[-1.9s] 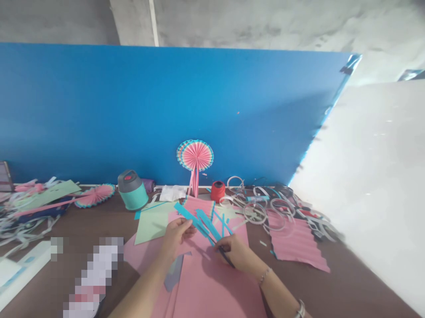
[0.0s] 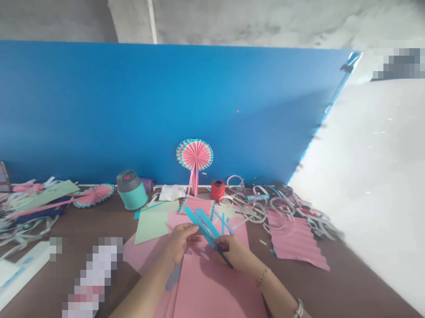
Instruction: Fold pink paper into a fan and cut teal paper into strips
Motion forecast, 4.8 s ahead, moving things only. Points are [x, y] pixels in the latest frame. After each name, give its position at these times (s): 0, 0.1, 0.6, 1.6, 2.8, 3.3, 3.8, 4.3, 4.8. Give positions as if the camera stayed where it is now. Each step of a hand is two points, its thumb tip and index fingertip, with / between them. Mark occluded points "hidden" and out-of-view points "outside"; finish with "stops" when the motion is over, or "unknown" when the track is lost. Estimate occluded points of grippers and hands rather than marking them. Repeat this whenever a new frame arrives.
teal paper strip: [197, 222] [197, 222] [197, 222] [201, 226] [205, 231] [205, 231] [203, 230] [204, 234] [205, 235]
right hand: [219, 256]/[214, 255] [219, 256]/[213, 254] [219, 255]/[211, 237] [214, 257]/[212, 233] [212, 257]/[209, 235] stops

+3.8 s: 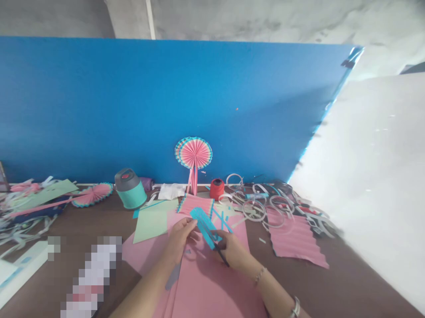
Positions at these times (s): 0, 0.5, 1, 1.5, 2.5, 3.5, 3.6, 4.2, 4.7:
black-handled scissors: [214, 243] [213, 242] [214, 244] [214, 243] [232, 227] [220, 237] [219, 242] [221, 248] [220, 248]
teal paper strip: [203, 229] [203, 233] [204, 233] [204, 233] [196, 223] [192, 219] stops
left hand: [198, 220]/[197, 227] [200, 224]/[196, 231] [203, 227]/[199, 234] [203, 227]/[200, 234] [191, 216]/[187, 223] stops
right hand: [213, 254]/[209, 235] [213, 259]/[208, 235] [212, 258]/[207, 234] [216, 258]/[207, 234] [224, 223]/[229, 211] [211, 245]/[211, 233] [212, 253]/[210, 244] [213, 261]/[211, 257] [213, 260]/[211, 256]

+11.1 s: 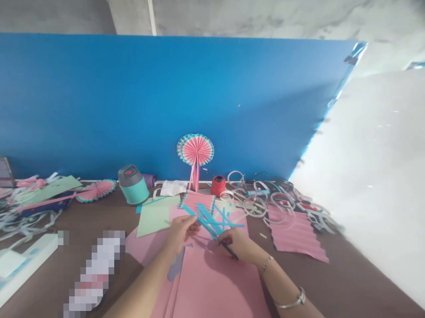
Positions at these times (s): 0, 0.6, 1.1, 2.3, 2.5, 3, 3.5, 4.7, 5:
teal paper strip: [199, 220] [200, 219] [200, 219] [203, 221] [203, 221] [203, 221] [203, 222] [209, 229] [209, 229]
left hand: [198, 216]/[197, 223] [197, 214]/[194, 219] [199, 216]/[197, 222] [202, 218]/[200, 223] [201, 218]/[200, 223] [200, 215]/[198, 222] [200, 217]/[197, 222] [205, 224]/[203, 226] [206, 223]/[203, 226]
right hand: [221, 251]/[216, 250] [221, 250]/[216, 250] [219, 250]/[220, 253] [221, 249]/[220, 250] [221, 248]/[219, 251] [222, 248]/[216, 248] [219, 247]/[216, 249] [211, 251]/[215, 252] [210, 251]/[216, 251]

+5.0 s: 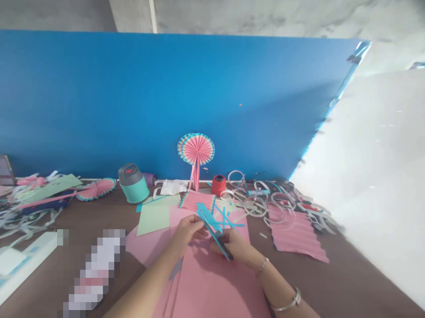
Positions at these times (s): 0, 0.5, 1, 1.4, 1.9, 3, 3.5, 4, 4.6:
black-handled scissors: [218, 240] [218, 240] [219, 240] [219, 239] [218, 240] [220, 235] [237, 216] [244, 217] [242, 214]
teal paper strip: [209, 229] [210, 229] [210, 229] [209, 230] [209, 232] [208, 228] [173, 206] hidden hidden
left hand: [206, 223]/[203, 226] [205, 223]/[202, 226] [206, 222]/[203, 226] [202, 218]/[199, 222] [204, 220]/[201, 225] [200, 216]/[198, 221] [172, 207]/[171, 210] unknown
right hand: [210, 250]/[216, 250] [214, 249]/[218, 251] [215, 249]/[219, 250] [214, 249]/[219, 251] [215, 249]/[216, 249] [216, 241]/[214, 236] [239, 220]/[238, 214] [246, 219]/[249, 212] [244, 218]/[246, 207]

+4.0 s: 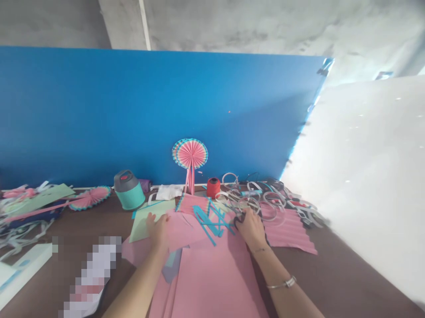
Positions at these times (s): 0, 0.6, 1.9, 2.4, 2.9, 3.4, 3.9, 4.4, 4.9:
narrow teal paper strip: [207, 232] [207, 232] [207, 232] [208, 231] [200, 241] [200, 242] [200, 240] [211, 227] [224, 218]
right hand: [240, 219]/[243, 213] [239, 218]/[241, 208] [223, 225]/[221, 228] [220, 232]/[218, 233] [218, 239]/[212, 239] [218, 239]/[213, 238] [221, 239]/[214, 236] [225, 229]/[220, 226] [232, 225]/[227, 220]

